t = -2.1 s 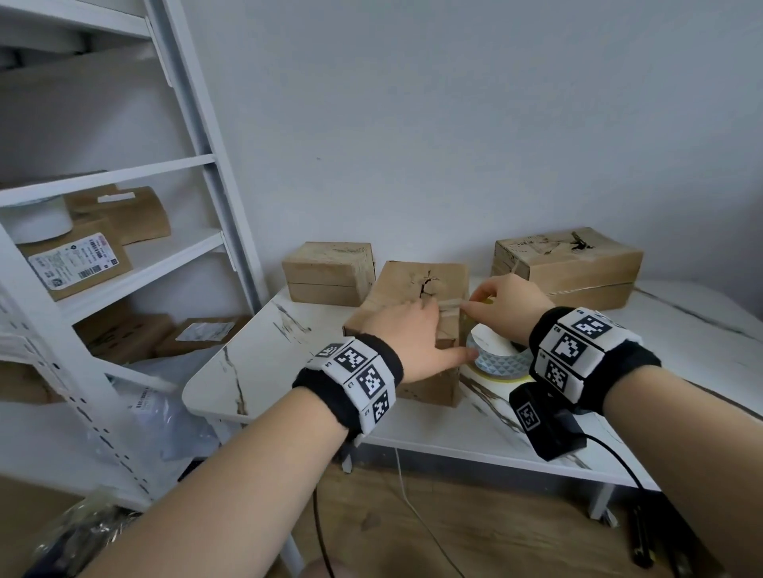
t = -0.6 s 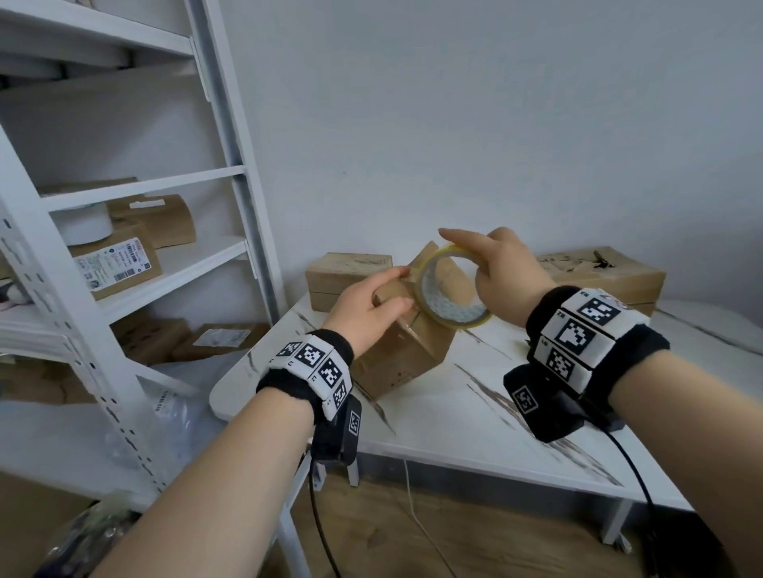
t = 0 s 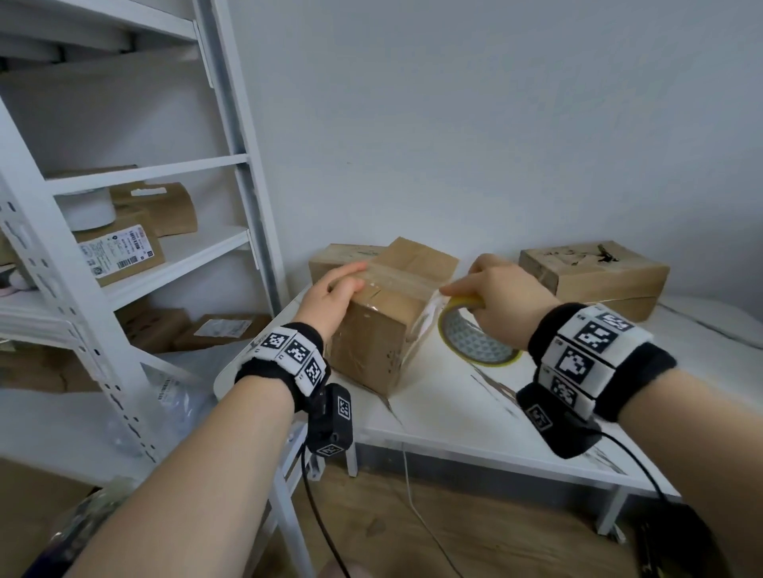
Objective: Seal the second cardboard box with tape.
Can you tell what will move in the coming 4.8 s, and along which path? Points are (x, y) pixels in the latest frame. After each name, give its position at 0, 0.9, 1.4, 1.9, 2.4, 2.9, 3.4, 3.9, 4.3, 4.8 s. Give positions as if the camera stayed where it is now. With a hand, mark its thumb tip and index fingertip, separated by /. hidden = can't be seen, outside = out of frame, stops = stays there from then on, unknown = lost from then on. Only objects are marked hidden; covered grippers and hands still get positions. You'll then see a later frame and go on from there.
brown cardboard box with torn white label: (384, 322) (405, 332) (436, 314) (439, 319) (426, 309) stops
yellowish roll of clear tape: (479, 333) (459, 353) (439, 362) (407, 353) (393, 351) (394, 346) (395, 342) (395, 340) (387, 345) (409, 368)
black utility knife: hidden hidden hidden (570, 370) (454, 247) (396, 258) (431, 276) (438, 284) (474, 288) (527, 372)
left hand: (362, 283)/(378, 263) (424, 319)/(416, 273) (419, 311)/(427, 278) (390, 297)/(383, 286) (392, 296)/(368, 331) (393, 299)/(394, 306) (398, 292)/(395, 303) (394, 288)/(391, 301) (387, 292)/(387, 304) (431, 320)/(426, 323)
right hand: (476, 295)/(436, 281) (458, 344)/(429, 298) (517, 342)/(521, 333) (582, 409)/(590, 390) (464, 281)/(469, 274) (402, 278)/(424, 277) (436, 276)/(442, 279) (468, 273)/(461, 281) (497, 278)/(496, 288) (549, 369)/(533, 363)

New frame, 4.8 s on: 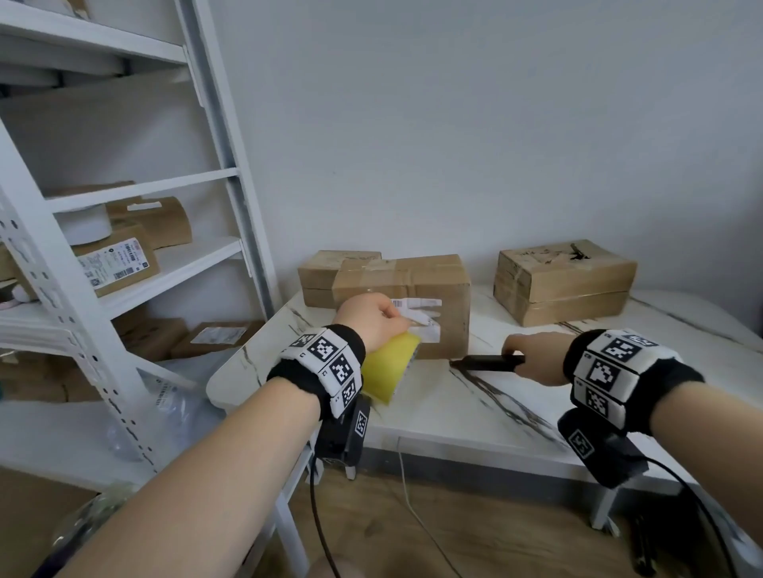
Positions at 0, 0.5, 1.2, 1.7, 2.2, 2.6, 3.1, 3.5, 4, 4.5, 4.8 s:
brown cardboard box with torn white label: (405, 307) (405, 307) (393, 306) (370, 303) (394, 295) (436, 296) (466, 311) stops
yellowish roll of clear tape: (389, 365) (450, 384) (442, 389) (432, 380) (432, 380) (432, 380) (432, 380) (460, 355) (485, 308) (494, 317) (501, 331)
black utility knife: (490, 362) (542, 373) (552, 374) stops
left hand: (405, 318)/(401, 322) (479, 376)/(475, 357) (439, 382)/(458, 354) (344, 275)/(330, 258) (368, 292)/(338, 263) (391, 315)/(369, 274) (466, 342)/(445, 342) (470, 347)/(453, 354) (483, 289)/(463, 248) (481, 284)/(474, 294) (450, 268)/(447, 282)
right hand: (517, 361)/(505, 356) (569, 381)/(566, 364) (409, 272)/(415, 272) (398, 286)/(401, 289) (431, 296)/(461, 275) (487, 304)/(491, 294) (496, 311)/(507, 304) (484, 332)/(500, 349) (483, 326)/(481, 321) (487, 320)/(491, 323) (480, 294)/(510, 317)

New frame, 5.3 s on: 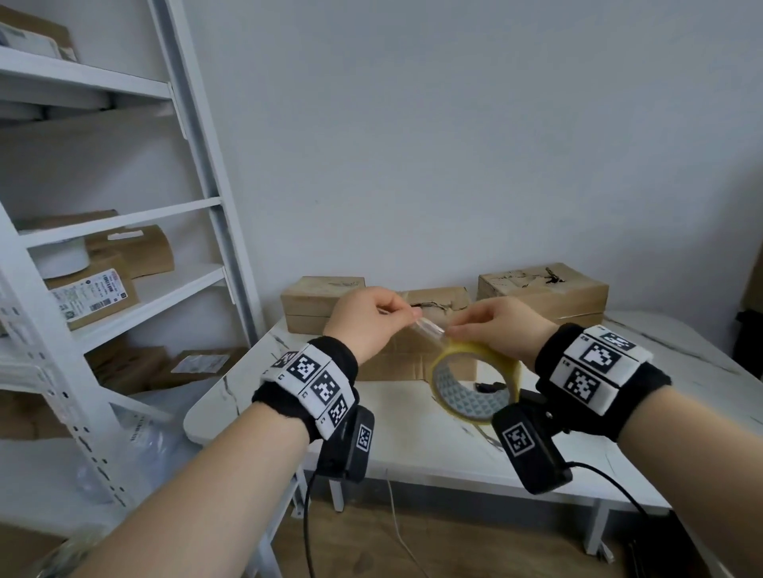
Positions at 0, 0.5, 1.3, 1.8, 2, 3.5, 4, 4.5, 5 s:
yellowish roll of clear tape: (473, 381) (479, 371) (490, 423) (489, 420) (493, 417) (486, 358) (527, 342) (496, 349) (494, 347)
left hand: (418, 306)/(415, 320) (369, 315)/(358, 307) (400, 372)/(389, 349) (393, 369)/(375, 352) (386, 333)/(381, 328) (334, 272)/(338, 294) (306, 291)/(314, 312) (302, 313)/(307, 333) (304, 317)/(307, 338)
right hand: (442, 330)/(442, 333) (451, 324)/(457, 327) (449, 369)/(460, 375) (451, 365)/(458, 372) (455, 365)/(461, 374) (479, 299)/(482, 329) (481, 294)/(508, 315) (450, 314)/(494, 319) (448, 319)/(488, 318)

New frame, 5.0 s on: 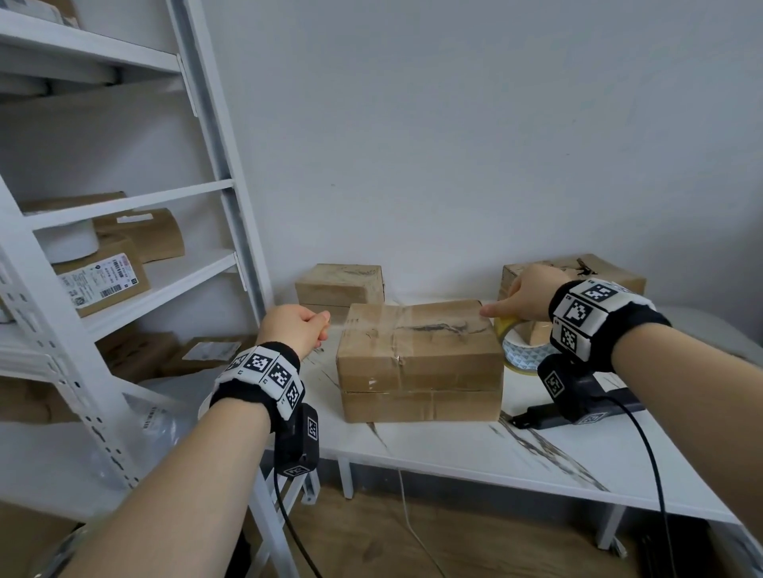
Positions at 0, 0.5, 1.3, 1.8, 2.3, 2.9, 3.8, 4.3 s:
yellowish roll of clear tape: (527, 343) (527, 355) (531, 357) (520, 358) stops
left hand: (323, 307)/(327, 330) (332, 325)/(333, 352) (324, 294)/(331, 316) (334, 334)/(335, 350) (334, 306)/(340, 317) (368, 322)/(337, 320) (451, 371)/(421, 321) (465, 376)/(438, 318)
right hand: (478, 312)/(522, 313) (477, 319)/(524, 323) (478, 319)/(527, 325) (473, 317)/(514, 332) (473, 316)/(515, 331) (473, 315)/(511, 332) (474, 316)/(517, 332) (475, 315)/(513, 338)

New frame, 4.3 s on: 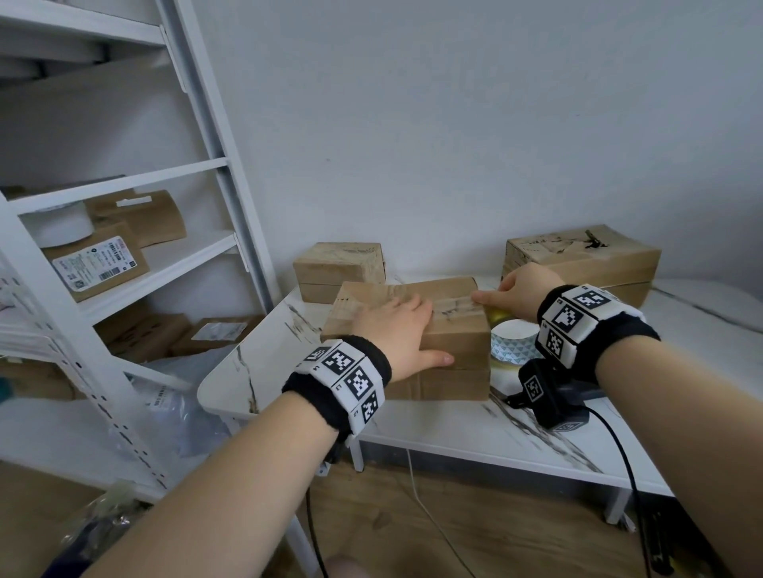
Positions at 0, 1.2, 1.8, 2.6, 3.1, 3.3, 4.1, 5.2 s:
brown cardboard box with torn white label: (414, 338) (414, 338) (414, 338) (414, 338) (414, 338) (414, 338) (407, 342) (398, 314)
yellowish roll of clear tape: (514, 341) (516, 343) (514, 342) (508, 346) (510, 345) (509, 345) (506, 349) (454, 241)
left hand: (456, 356)/(431, 296) (477, 363)/(468, 295) (486, 365)/(472, 303) (415, 356)/(369, 314) (362, 297)/(344, 319) (364, 308)/(331, 317) (453, 337)/(419, 308) (406, 257)/(394, 235)
right hand: (469, 293)/(508, 316) (472, 294)/(515, 309) (471, 294)/(510, 312) (459, 304)/(507, 310) (459, 303)/(508, 311) (458, 304)/(503, 315) (455, 303)/(502, 322) (478, 223)/(456, 177)

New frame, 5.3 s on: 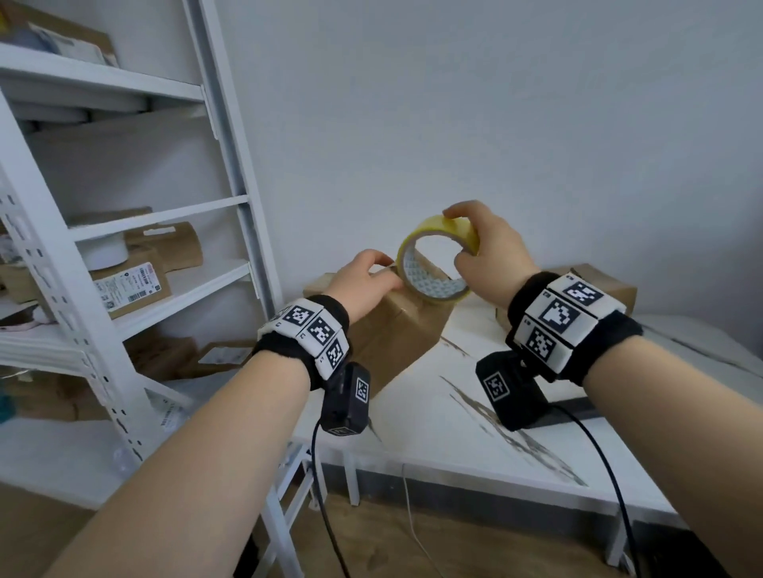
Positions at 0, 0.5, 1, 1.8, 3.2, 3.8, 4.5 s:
brown cardboard box with torn white label: (396, 330) (375, 318) (358, 326) (344, 331) (337, 338) (329, 361) (326, 366)
yellowish roll of clear tape: (438, 260) (456, 274) (429, 328) (385, 325) (436, 332) (440, 367) (432, 378)
left hand: (400, 273)/(393, 257) (367, 269)/(374, 253) (332, 265)/(339, 258) (364, 286)/(342, 260) (303, 273)/(303, 298) (272, 318)/(277, 341) (392, 382)/(382, 321)
right hand: (466, 252)/(445, 212) (489, 246)/(448, 223) (457, 312)/(401, 285) (411, 324)/(367, 283) (465, 312)/(424, 280) (449, 339)/(412, 322) (438, 349)/(404, 330)

